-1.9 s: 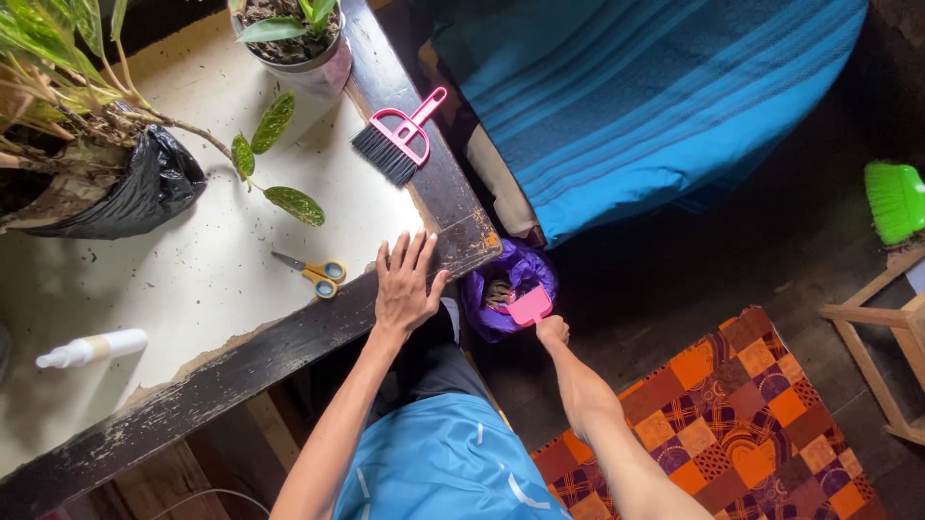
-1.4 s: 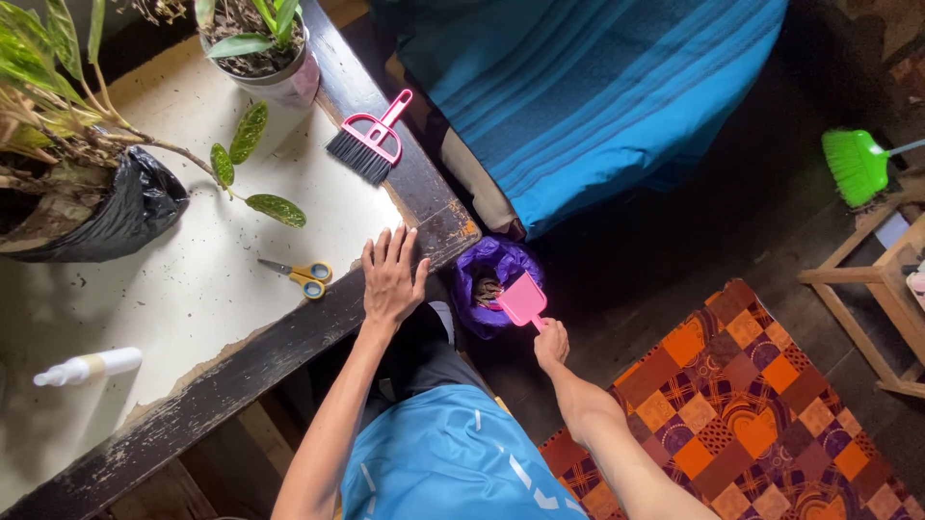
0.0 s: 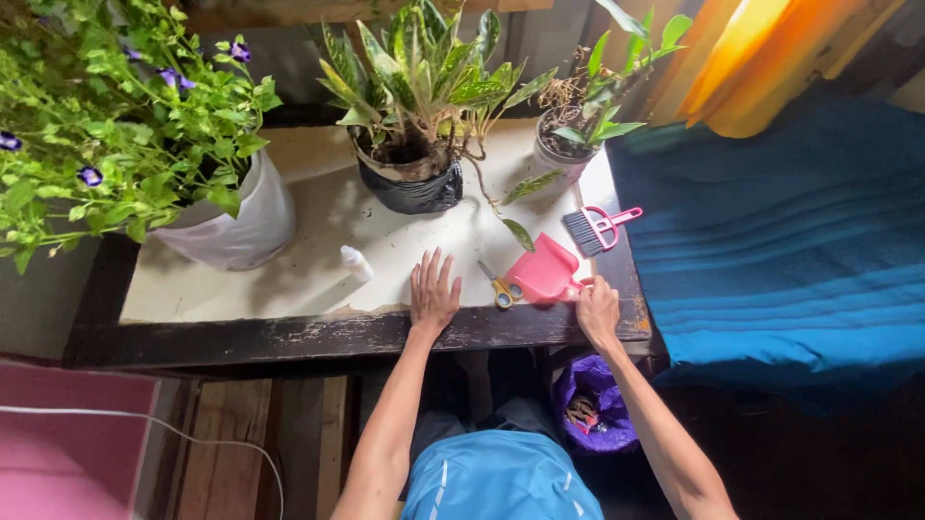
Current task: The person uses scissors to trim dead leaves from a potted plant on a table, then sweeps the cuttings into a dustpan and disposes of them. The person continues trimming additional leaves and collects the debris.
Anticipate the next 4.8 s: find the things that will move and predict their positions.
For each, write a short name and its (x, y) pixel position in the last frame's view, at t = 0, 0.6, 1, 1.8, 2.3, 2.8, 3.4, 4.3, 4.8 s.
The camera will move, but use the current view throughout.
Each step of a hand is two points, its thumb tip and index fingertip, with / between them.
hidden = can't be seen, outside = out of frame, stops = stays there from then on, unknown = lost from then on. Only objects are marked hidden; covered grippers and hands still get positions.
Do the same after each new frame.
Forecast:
yellow-handled scissors: (499, 286) (499, 286) (491, 283) (493, 289) (493, 292) (496, 292) (496, 293) (484, 232) (460, 187)
left hand: (461, 276)/(451, 257) (451, 269)/(443, 254) (446, 271)/(439, 258) (449, 272)/(442, 259) (450, 272)/(443, 259) (444, 272)/(438, 258) (413, 202)/(407, 199) (420, 179)/(414, 186) (425, 169)/(416, 176)
right hand: (586, 290)/(584, 286) (505, 298)/(502, 296) (497, 294)/(495, 291) (500, 300)/(494, 287) (502, 302)/(493, 287) (498, 301)/(499, 280) (499, 301)/(501, 281) (488, 241)/(481, 221) (465, 188)/(454, 181)

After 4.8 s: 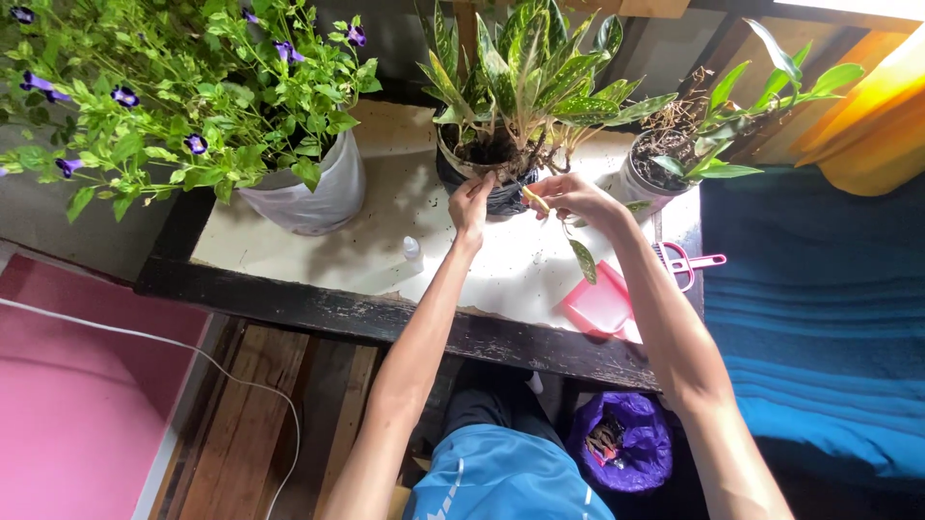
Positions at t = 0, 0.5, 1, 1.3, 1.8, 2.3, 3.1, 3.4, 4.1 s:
yellow-handled scissors: (532, 198) (525, 183) (524, 173) (525, 172) (525, 180) (540, 220) (520, 276) (518, 282) (534, 283)
dried brown leaf: (499, 172) (495, 167) (493, 164) (492, 163) (493, 171) (488, 202) (480, 224) (483, 234) (606, 307)
left hand: (499, 172)/(488, 176) (492, 168)/(489, 172) (492, 162)/(491, 167) (491, 165)/(488, 170) (494, 176)/(492, 180) (494, 209)/(492, 210) (483, 224)/(478, 223) (487, 231)/(481, 229) (602, 309)/(597, 302)
right hand: (539, 204)/(528, 193) (532, 194)/(522, 184) (534, 184)/(527, 181) (534, 183)/(528, 180) (533, 192)/(526, 187) (552, 236)/(543, 215) (527, 285)/(533, 276) (536, 282)/(529, 276) (645, 331)/(640, 320)

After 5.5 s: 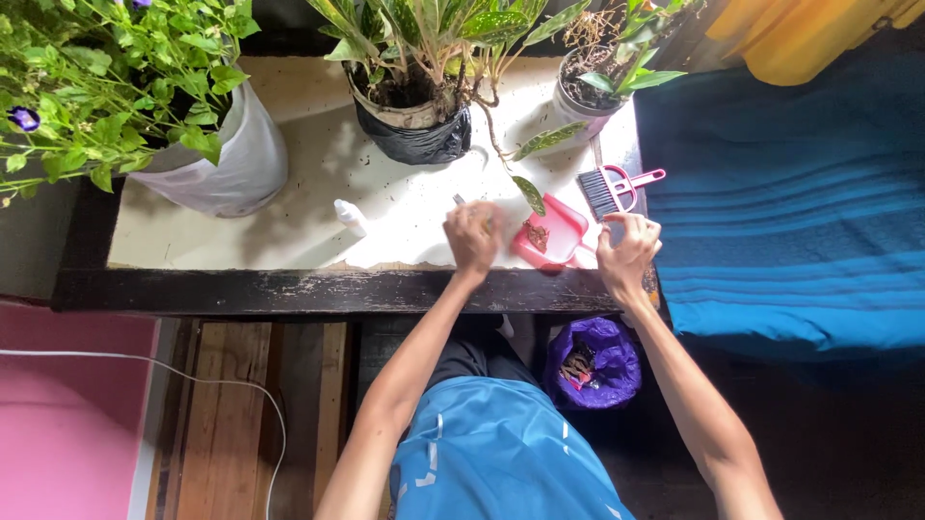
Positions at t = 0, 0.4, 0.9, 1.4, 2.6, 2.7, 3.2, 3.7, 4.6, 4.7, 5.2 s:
pink dustpan: (552, 235) (552, 235) (552, 235) (552, 235) (552, 235) (552, 235) (562, 234) (574, 239) (582, 254) stops
left hand: (499, 207)/(494, 214) (417, 143)/(402, 144) (417, 133)/(407, 139) (414, 136)/(412, 142) (545, 248)/(535, 246) (544, 250)/(537, 245) (548, 249)/(543, 247) (563, 257)/(555, 248) (535, 253)/(536, 240) (534, 254)/(536, 241) (458, 223)/(448, 208)
right hand: (607, 230)/(606, 218) (531, 244)/(526, 241) (475, 280)/(469, 281) (476, 279)/(468, 278) (626, 230)/(633, 218) (616, 237)/(619, 225) (586, 241)/(591, 234) (598, 258)/(604, 247) (629, 236)/(630, 230) (623, 230)/(623, 224) (522, 251)/(522, 240)

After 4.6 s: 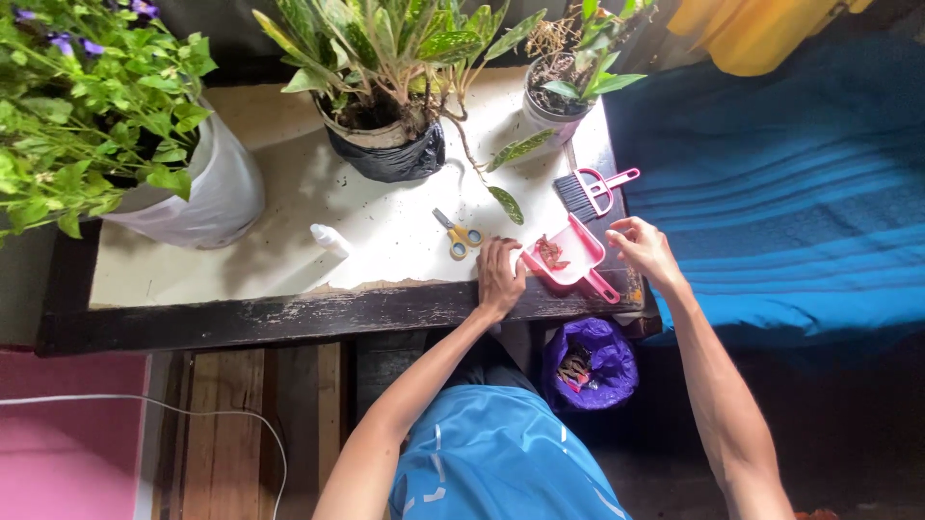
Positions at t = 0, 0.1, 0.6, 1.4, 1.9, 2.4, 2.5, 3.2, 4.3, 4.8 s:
small dark dead stem scrap: hidden hidden hidden hidden hidden hidden hidden (417, 146) (430, 163) (426, 204)
left hand: (520, 260)/(520, 247) (519, 261)/(520, 247) (440, 236)/(430, 221) (403, 191)/(399, 189) (409, 150)/(409, 152) (415, 147)/(405, 146) (416, 146)/(406, 145) (419, 152)/(415, 152) (431, 166)/(428, 165) (429, 210)/(424, 210)
right hand: (611, 237)/(612, 230) (604, 231)/(604, 225) (506, 259)/(505, 248) (458, 250)/(460, 235) stops

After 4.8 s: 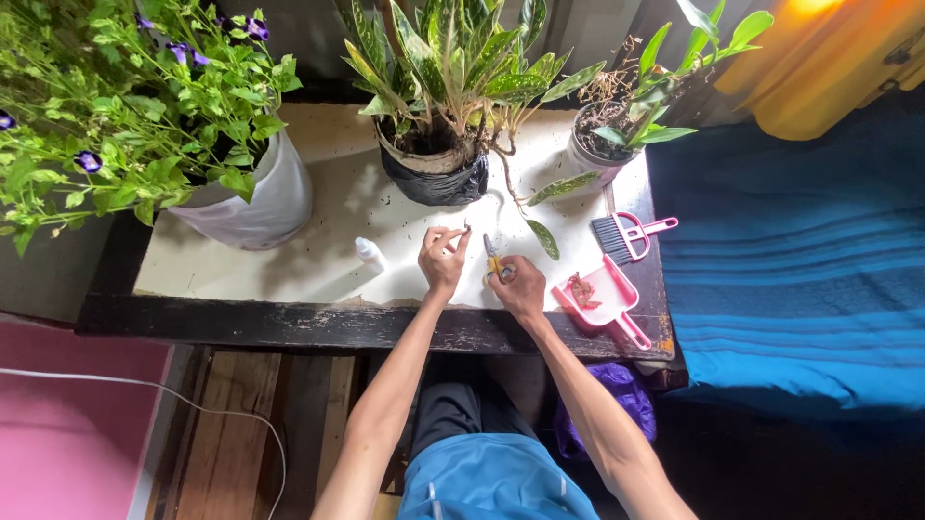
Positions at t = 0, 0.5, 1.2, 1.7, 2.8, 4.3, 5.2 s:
yellow-handled scissors: (494, 263) (494, 260) (496, 262) (502, 272) (680, 273) (661, 265) (663, 267)
small dark dead stem scrap: (467, 227) (461, 233) (444, 251) (445, 253) (600, 300) hidden hidden
left hand: (469, 232)/(463, 232) (463, 235)/(457, 237) (448, 258)/(442, 257) (448, 260)/(443, 261) (598, 302)/(595, 300) (486, 233)/(499, 232) (475, 164)/(468, 162)
right hand: (493, 274)/(500, 263) (490, 273)/(503, 259) (495, 270)/(509, 268) (501, 276)/(507, 269) (664, 268)/(692, 257) (645, 265)/(669, 251) (646, 266)/(675, 250)

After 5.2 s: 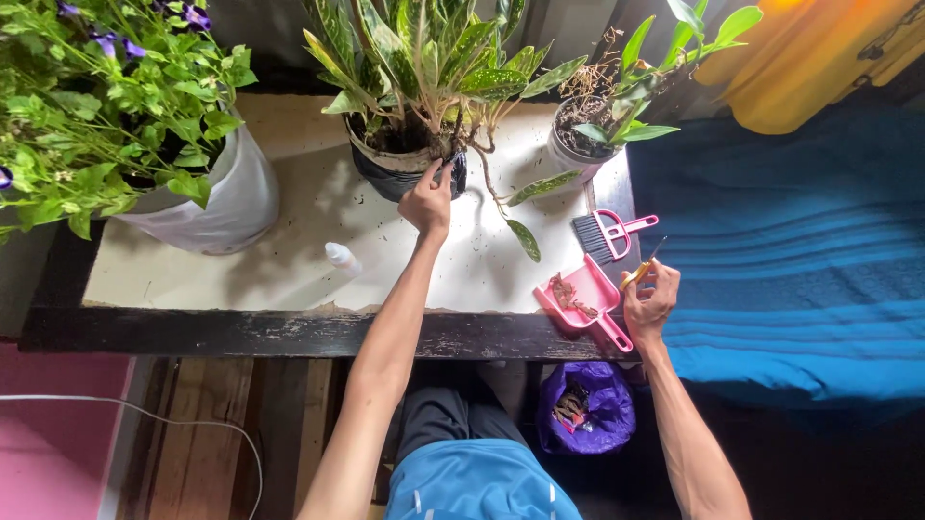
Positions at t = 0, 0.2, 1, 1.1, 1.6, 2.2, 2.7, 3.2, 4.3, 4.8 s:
yellow-handled scissors: (642, 270) (641, 269) (640, 268) (640, 268) (642, 267) (639, 268) (640, 267) (576, 236) (468, 160) (471, 156)
left hand: (448, 167)/(441, 165) (441, 162)/(442, 165) (444, 160)/(438, 165) (439, 158)/(438, 163) (441, 160)/(443, 166) (442, 180)/(438, 182) (443, 142)/(421, 147) (433, 147)/(428, 151) (428, 162)/(425, 162) (426, 164)/(422, 164)
right hand: (625, 270)/(652, 253) (623, 270)/(650, 253) (622, 269)/(650, 254) (623, 267)/(652, 253) (624, 267)/(653, 252) (621, 268)/(648, 253) (623, 268)/(650, 253) (562, 252)/(567, 215) (472, 174)/(460, 154) (481, 166)/(473, 156)

